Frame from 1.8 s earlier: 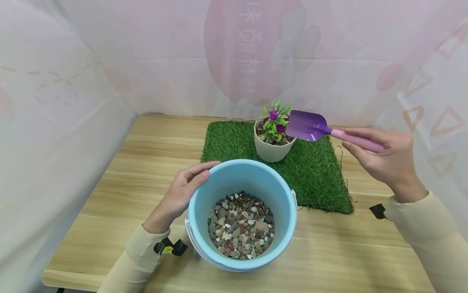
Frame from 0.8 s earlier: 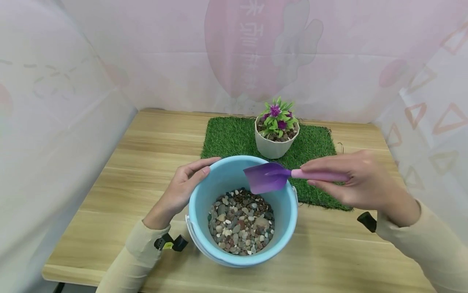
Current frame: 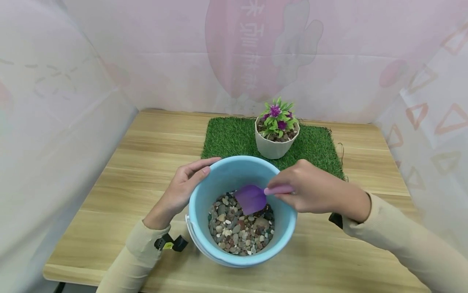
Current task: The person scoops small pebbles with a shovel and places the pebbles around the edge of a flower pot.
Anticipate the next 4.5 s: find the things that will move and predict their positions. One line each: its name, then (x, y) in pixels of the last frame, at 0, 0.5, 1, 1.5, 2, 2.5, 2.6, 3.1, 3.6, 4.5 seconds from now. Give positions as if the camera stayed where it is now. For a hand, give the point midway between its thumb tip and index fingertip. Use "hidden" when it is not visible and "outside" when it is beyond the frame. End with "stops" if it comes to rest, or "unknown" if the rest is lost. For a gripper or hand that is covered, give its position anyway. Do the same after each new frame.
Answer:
purple shovel with pink handle: (264, 192) (258, 196) (248, 201) (245, 207) (245, 217) (249, 216) (248, 216) (249, 219) (248, 214) (244, 214)
right hand: (263, 193) (252, 195) (241, 198) (238, 206) (240, 217) (247, 214) (247, 214) (245, 219) (248, 213) (238, 215)

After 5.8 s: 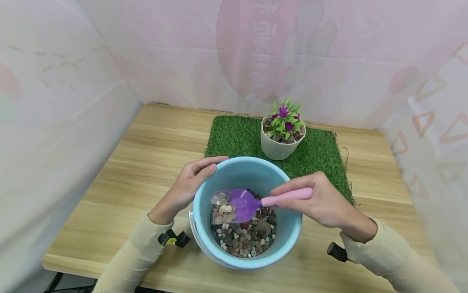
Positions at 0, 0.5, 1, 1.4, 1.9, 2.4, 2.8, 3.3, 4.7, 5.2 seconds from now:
purple shovel with pink handle: (260, 203) (277, 191) (290, 178) (296, 167) (304, 160) (311, 164) (308, 166) (306, 159) (292, 144) (291, 142)
scoop of small pebbles: (223, 210) (239, 193) (254, 173) (260, 159) (271, 149) (281, 153) (281, 155) (280, 148) hidden hidden
right hand: (268, 198) (286, 188) (302, 176) (307, 166) (313, 160) (318, 165) (314, 166) (312, 160) (296, 142) (295, 140)

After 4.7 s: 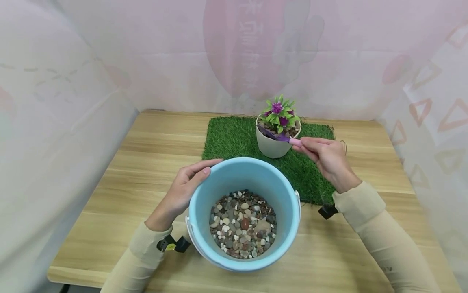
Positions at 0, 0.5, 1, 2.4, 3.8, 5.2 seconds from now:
purple shovel with pink handle: (288, 140) (287, 139) (285, 138) (295, 149) (357, 151) (372, 168)
right hand: (292, 138) (291, 136) (287, 137) (300, 150) (360, 155) (368, 172)

